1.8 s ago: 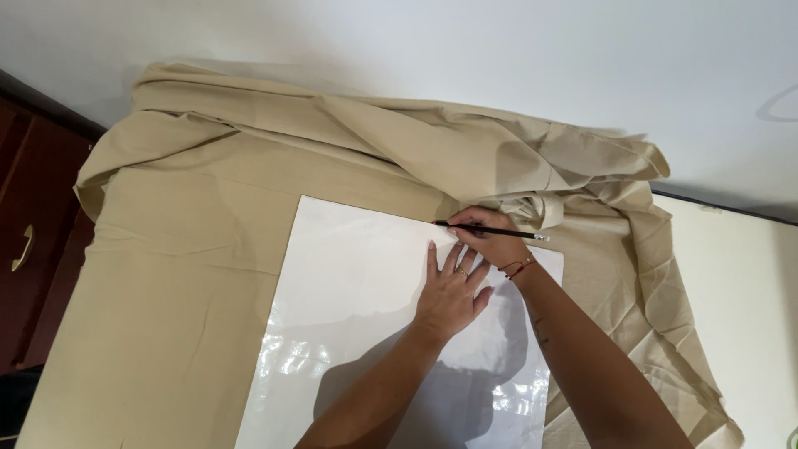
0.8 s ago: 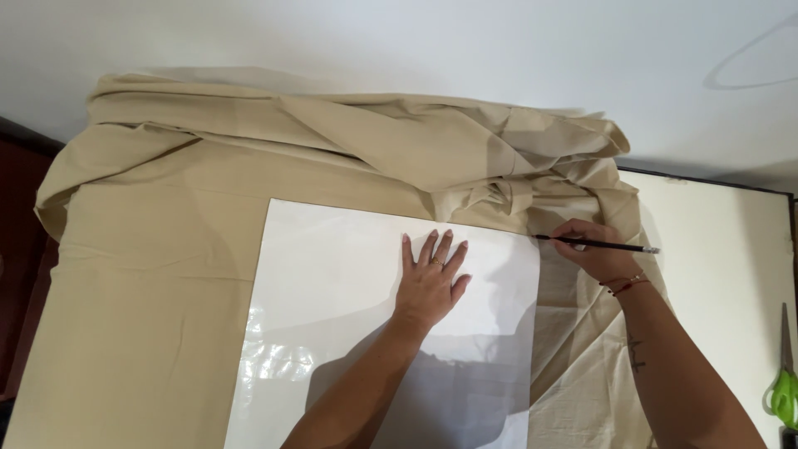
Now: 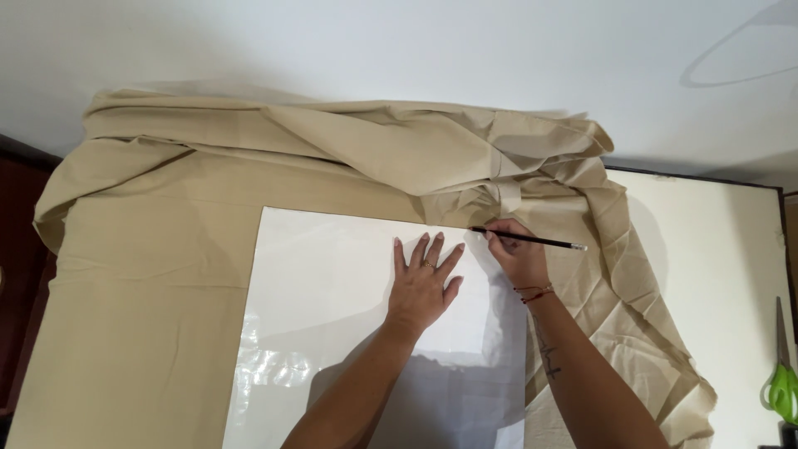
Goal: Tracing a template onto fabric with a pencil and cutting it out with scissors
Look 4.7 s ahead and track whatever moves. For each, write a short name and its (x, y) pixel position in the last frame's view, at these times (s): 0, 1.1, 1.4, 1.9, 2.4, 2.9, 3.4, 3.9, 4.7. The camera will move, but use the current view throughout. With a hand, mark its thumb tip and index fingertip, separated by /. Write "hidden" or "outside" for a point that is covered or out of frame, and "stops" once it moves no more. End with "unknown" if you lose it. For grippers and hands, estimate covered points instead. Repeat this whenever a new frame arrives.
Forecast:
black pencil: (527, 238) (479, 288) (472, 285) (476, 279) (334, 222) (319, 212) (376, 221) (491, 240) (566, 399)
left hand: (461, 277)/(463, 248) (462, 276)/(455, 242) (437, 270)/(435, 246) (313, 245)/(297, 221) (313, 250)/(300, 225) (316, 250)/(298, 227) (313, 249)/(299, 228) (318, 247)/(301, 226) (344, 318)/(353, 294)
right hand: (486, 234)/(483, 229) (470, 265)/(471, 257) (461, 272)/(467, 260) (464, 272)/(473, 256) (303, 213)/(302, 208) (292, 214)/(288, 208) (347, 222)/(345, 215) (460, 238)/(459, 229) (546, 418)/(543, 416)

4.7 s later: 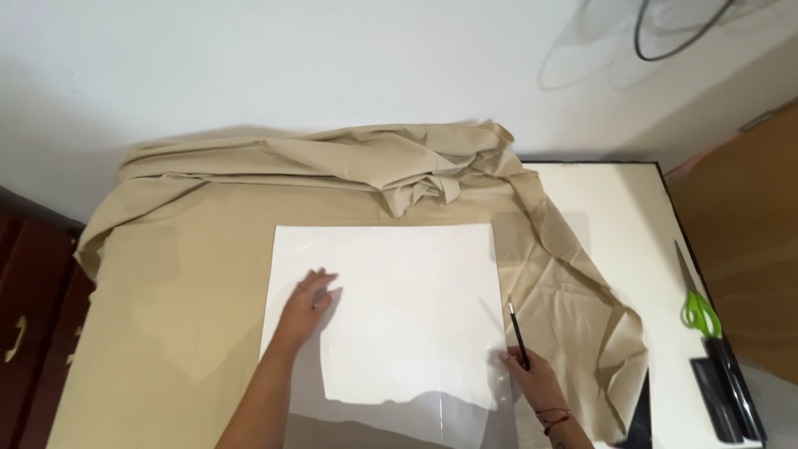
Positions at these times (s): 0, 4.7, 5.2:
black pencil: (519, 335) outside (689, 398)
right hand: (505, 352)/(505, 357) outside (706, 370)/(716, 360)

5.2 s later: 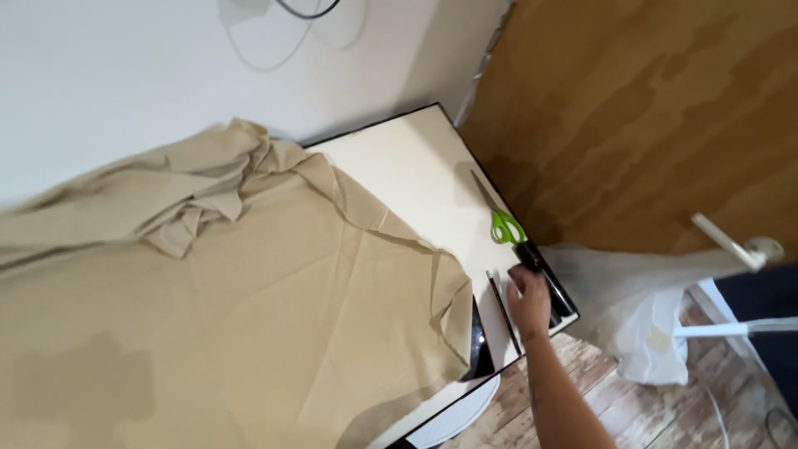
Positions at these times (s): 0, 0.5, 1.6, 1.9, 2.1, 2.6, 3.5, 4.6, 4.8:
green-handled scissors: (496, 212) (491, 209) outside outside outside outside outside outside outside
right hand: (510, 282)/(514, 270) (498, 229)/(502, 219) outside outside outside outside outside outside outside

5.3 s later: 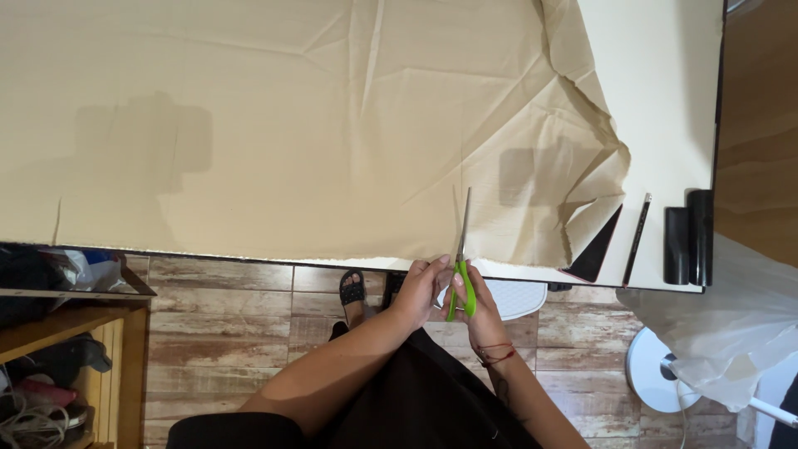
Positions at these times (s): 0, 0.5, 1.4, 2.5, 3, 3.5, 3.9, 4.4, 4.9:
green-handled scissors: (461, 258) (461, 259) (464, 240) (467, 222) (467, 204) (467, 198) (470, 181) (469, 173) (473, 161)
large beige fabric: (312, 125) (309, 127) (303, 128) (297, 124) (295, 116) (296, 112) (301, 104) (304, 101) (302, 97)
left hand: (450, 252)/(439, 262) (447, 252)/(440, 261) (450, 256)/(451, 268) (449, 262)/(459, 273) (450, 265)/(461, 266) (449, 265)/(462, 268) (448, 267)/(464, 272) stops
right hand: (458, 271)/(449, 270) (453, 273)/(447, 271) (459, 255)/(453, 251) (458, 234)/(454, 232) (462, 211)/(454, 216) (462, 209)/(455, 210) (465, 188)/(465, 208) (463, 182)/(460, 196) (464, 169)/(461, 184)

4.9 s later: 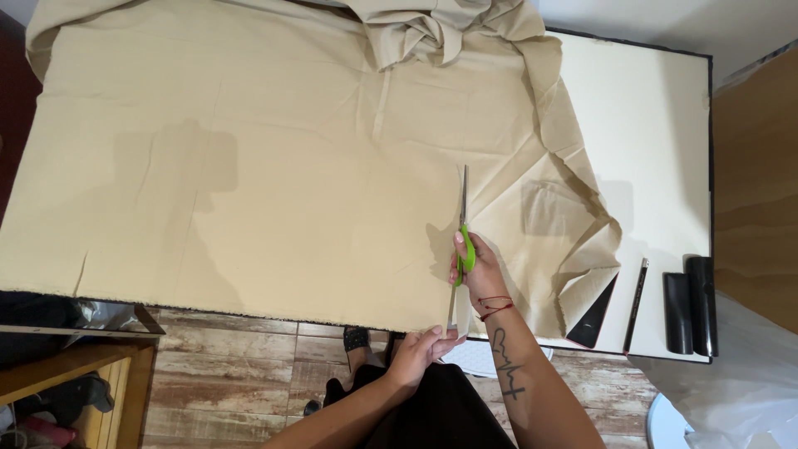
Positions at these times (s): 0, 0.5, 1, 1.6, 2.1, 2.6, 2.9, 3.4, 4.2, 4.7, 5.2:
green-handled scissors: (464, 226) (465, 208) (465, 202) (468, 183) (467, 184) (468, 169) (468, 168) (467, 160) (470, 147) (471, 130) (469, 132)
large beige fabric: (312, 160) (311, 156) (314, 153) (319, 150) (319, 149) (320, 145) (320, 146) (321, 146) (321, 148) (326, 147) (327, 147)
left hand: (441, 328)/(456, 331) (440, 330)/(458, 335) (439, 330)/(446, 344) (438, 331)/(453, 340) (435, 333)/(454, 341) (436, 334)/(438, 345) (435, 335)/(438, 345) (434, 336)/(444, 343) (439, 333)/(440, 348) (440, 333)/(454, 342) (440, 334)/(451, 340)
right hand: (456, 233)/(453, 246) (458, 214)/(456, 228) (457, 208)/(456, 220) (462, 187)/(459, 201) (459, 190)/(455, 203) (463, 172)/(462, 190) (462, 170)/(460, 188) (460, 165)/(457, 177) (462, 150)/(462, 165) (468, 127)/(463, 146) (462, 132)/(464, 153)

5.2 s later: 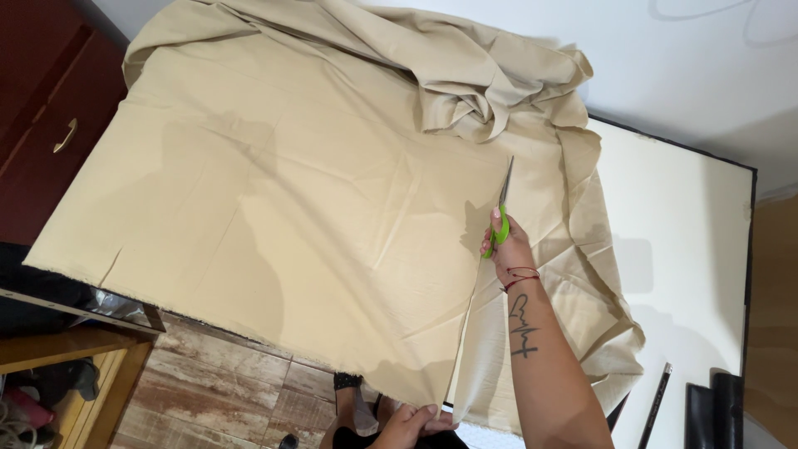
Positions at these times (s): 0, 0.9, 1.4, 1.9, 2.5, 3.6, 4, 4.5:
green-handled scissors: (501, 208) (504, 195) (585, 295) (482, 358) (459, 150) (452, 178) (450, 186) (684, 155)
large beige fabric: (362, 193) (365, 192) (352, 199) (311, 221) (275, 208) (316, 225) (299, 223) (390, 172)
left hand: (437, 405)/(447, 415) (437, 403)/(451, 413) (350, 386)/(352, 365) (254, 390)/(255, 397) (184, 285)/(194, 270) (233, 239)/(210, 221) (220, 233)/(195, 214) (272, 124)/(269, 95)
right hand: (494, 208)/(493, 227) (501, 192)/(495, 208) (555, 319)/(584, 295) (484, 387)/(493, 357) (440, 182)/(469, 145) unknown

